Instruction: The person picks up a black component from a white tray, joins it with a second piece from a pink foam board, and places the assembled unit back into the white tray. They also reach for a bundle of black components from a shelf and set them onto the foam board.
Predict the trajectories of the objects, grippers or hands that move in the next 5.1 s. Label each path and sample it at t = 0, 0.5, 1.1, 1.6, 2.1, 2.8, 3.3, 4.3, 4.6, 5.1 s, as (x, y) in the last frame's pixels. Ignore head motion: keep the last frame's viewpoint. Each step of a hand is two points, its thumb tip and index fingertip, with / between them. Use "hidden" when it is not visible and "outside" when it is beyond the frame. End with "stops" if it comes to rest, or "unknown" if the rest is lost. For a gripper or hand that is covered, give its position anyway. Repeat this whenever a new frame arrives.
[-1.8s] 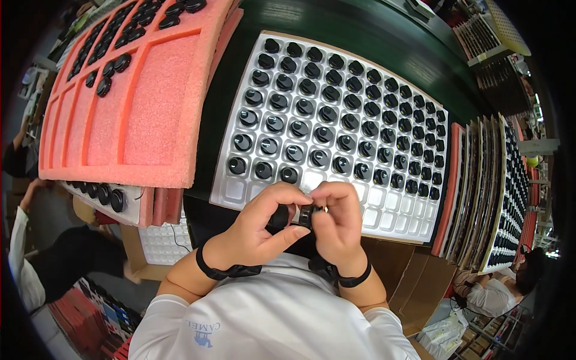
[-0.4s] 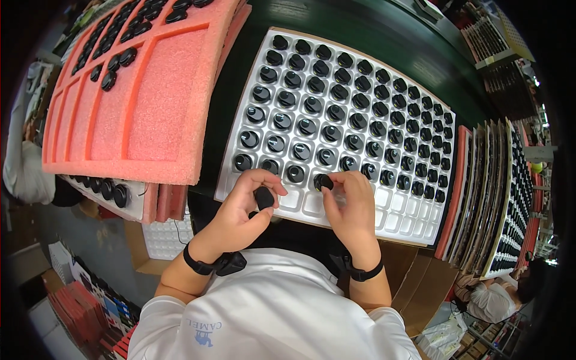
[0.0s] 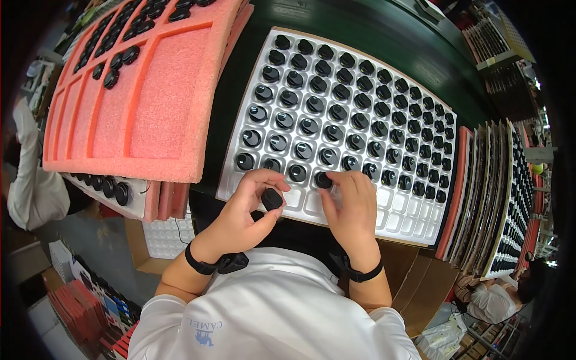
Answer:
black oval base piece: (271, 199) (279, 208) (294, 225) (291, 239) (286, 230) (295, 239) (300, 236) (327, 217) (341, 208) (342, 202)
black round knob: hidden hidden (133, 54) (133, 54) (133, 54) (133, 54) (136, 53) (62, 191) (230, 262) (293, 203)
left hand: (278, 213)/(281, 177) (287, 219)/(293, 178) (242, 250)/(245, 226) (252, 207)/(255, 187) (226, 244)/(232, 221) (113, 86)/(108, 69) (137, 63)/(130, 48) (78, 189)/(56, 146) (235, 275)/(228, 233) (292, 221)/(294, 184)
right hand: (328, 192)/(334, 178) (286, 220)/(293, 199) (292, 232)/(291, 216) (290, 245)/(291, 231) (288, 237)/(286, 223) (296, 245)/(294, 230) (303, 241)/(300, 228) (334, 227)/(334, 211) (347, 215)/(352, 203) (346, 210)/(350, 200)

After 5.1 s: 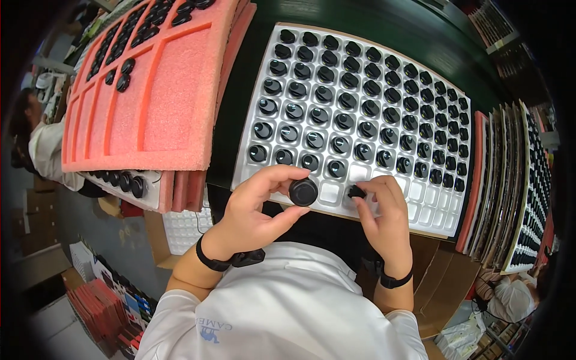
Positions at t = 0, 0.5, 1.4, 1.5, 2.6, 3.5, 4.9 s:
black round knob: (303, 192) (312, 201) (307, 201) (308, 201) (309, 223) (282, 203) (313, 203)
left hand: (303, 210)/(302, 172) (310, 215)/(314, 181) (307, 211)/(312, 182) (307, 211)/(312, 182) (299, 238)/(313, 206) (279, 215)/(282, 189) (305, 210)/(316, 188)
right hand: (360, 199)/(364, 189) (310, 197)/(327, 200) (298, 201)/(321, 199) (299, 198)/(321, 198) (313, 228)/(316, 221) (361, 200)/(363, 189) (373, 199)/(345, 186)

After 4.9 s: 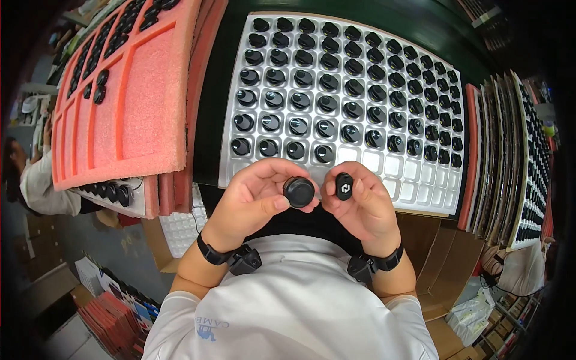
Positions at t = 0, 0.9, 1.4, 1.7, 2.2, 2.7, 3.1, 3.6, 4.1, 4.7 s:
black oval base piece: hidden hidden hidden hidden hidden hidden (346, 186) (346, 186) (348, 189) (294, 213)
black round knob: (299, 192) (304, 198) (308, 203) (304, 203) (300, 199) (301, 190) (351, 155) (348, 160) stops
black oval base piece: (344, 186) (315, 194) (315, 201) (328, 200) (329, 194) (311, 190) hidden hidden hidden hidden
left hand: (289, 201)/(302, 176) (303, 219)/(296, 180) (302, 222)/(302, 186) (300, 222)/(302, 186) (299, 221)/(296, 181) (295, 212)/(296, 171) (282, 193)/(280, 157) (286, 195)/(291, 177) (303, 201)/(307, 183) (285, 230)/(285, 206)
right hand: (363, 182)/(333, 171) (308, 195)/(309, 173) (317, 193)/(313, 178) (322, 190)/(319, 173) (333, 196)/(326, 168) (307, 204)/(314, 179) (359, 164)/(362, 150) (357, 175)/(363, 164) (353, 195)/(359, 181) (308, 218)/(304, 199)

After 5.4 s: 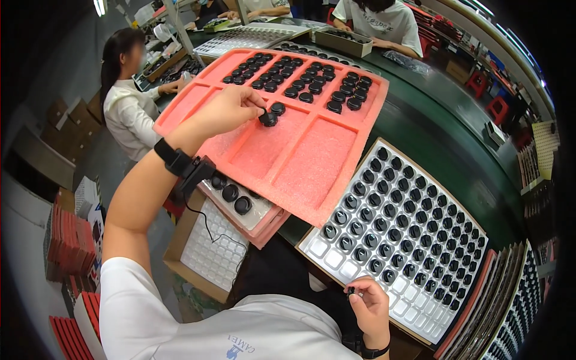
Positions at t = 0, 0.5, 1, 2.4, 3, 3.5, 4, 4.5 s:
black oval base piece: (352, 292) (349, 291) (342, 278) (278, 99) (276, 101) hidden hidden hidden
black round knob: (277, 109) (277, 109) (277, 109) (277, 109) (276, 104) (298, 273) (330, 281) (334, 272)
black round knob: (268, 119) (283, 151) (295, 180) stops
left hand: (260, 112)/(262, 108) (280, 145)/(283, 141) (310, 238)/(319, 227) (273, 100)/(272, 94) (269, 103)/(267, 97) (282, 279)/(291, 262) (324, 283)/(329, 258) (323, 275)/(331, 258)
right hand: (351, 295)/(349, 288) (349, 296)/(349, 288) (338, 286)/(344, 272) (351, 286)/(351, 285) (349, 289)/(350, 288) (330, 293)/(336, 274) (324, 294)/(336, 275) (333, 286)/(346, 272)

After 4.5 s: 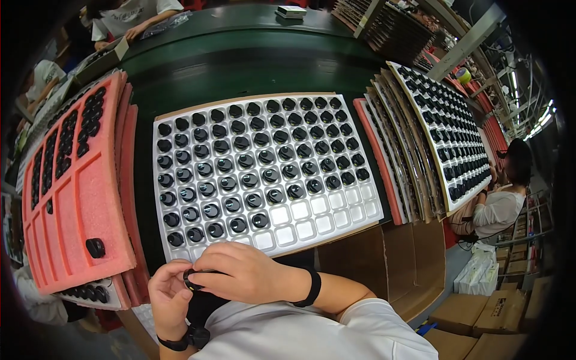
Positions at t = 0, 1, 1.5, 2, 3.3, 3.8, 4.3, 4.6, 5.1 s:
black oval base piece: hidden (243, 237) (221, 256) (224, 255) (222, 258) hidden hidden hidden hidden
black round knob: (193, 279) (204, 263) (209, 260) (213, 262) (209, 261) (277, 214) (279, 215) (279, 216) (275, 218)
left hand: (188, 291)/(187, 265) (200, 269)/(213, 247) (220, 272)/(207, 248) (227, 274)/(212, 251) (222, 276)/(206, 248) (204, 262)/(195, 243) (200, 265)/(192, 254) (139, 283)/(123, 275) (102, 257)/(86, 243)
right hand: (208, 288)/(195, 274) (251, 221)/(228, 229) (233, 256)/(226, 239) (231, 254)/(224, 239) (225, 271)/(220, 247) (285, 219)/(282, 205) (290, 218)/(286, 206) (287, 220)/(283, 208) (284, 226)/(280, 216)

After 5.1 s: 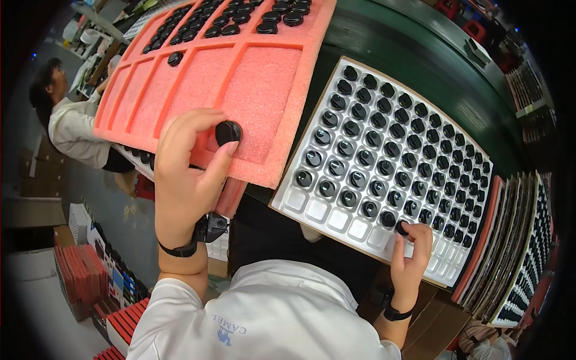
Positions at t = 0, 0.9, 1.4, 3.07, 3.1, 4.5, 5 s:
black round knob: (229, 133) (339, 240) (334, 231) (346, 238) (347, 238) (417, 234) (416, 233)
black oval base piece: hidden (350, 241) (362, 232) (356, 239) (356, 236) hidden hidden
left hand: (225, 147)/(218, 120) (326, 258)/(337, 219) (323, 236)/(340, 217) (334, 255)/(344, 224) (334, 255)/(344, 224) (326, 232)/(336, 218) (328, 236)/(336, 226)
right hand: (401, 238)/(406, 228) (340, 252)/(351, 228) (381, 228)/(355, 217) (357, 237)/(358, 219) (356, 238)/(357, 219) (418, 244)/(426, 235) (417, 243)/(425, 233)

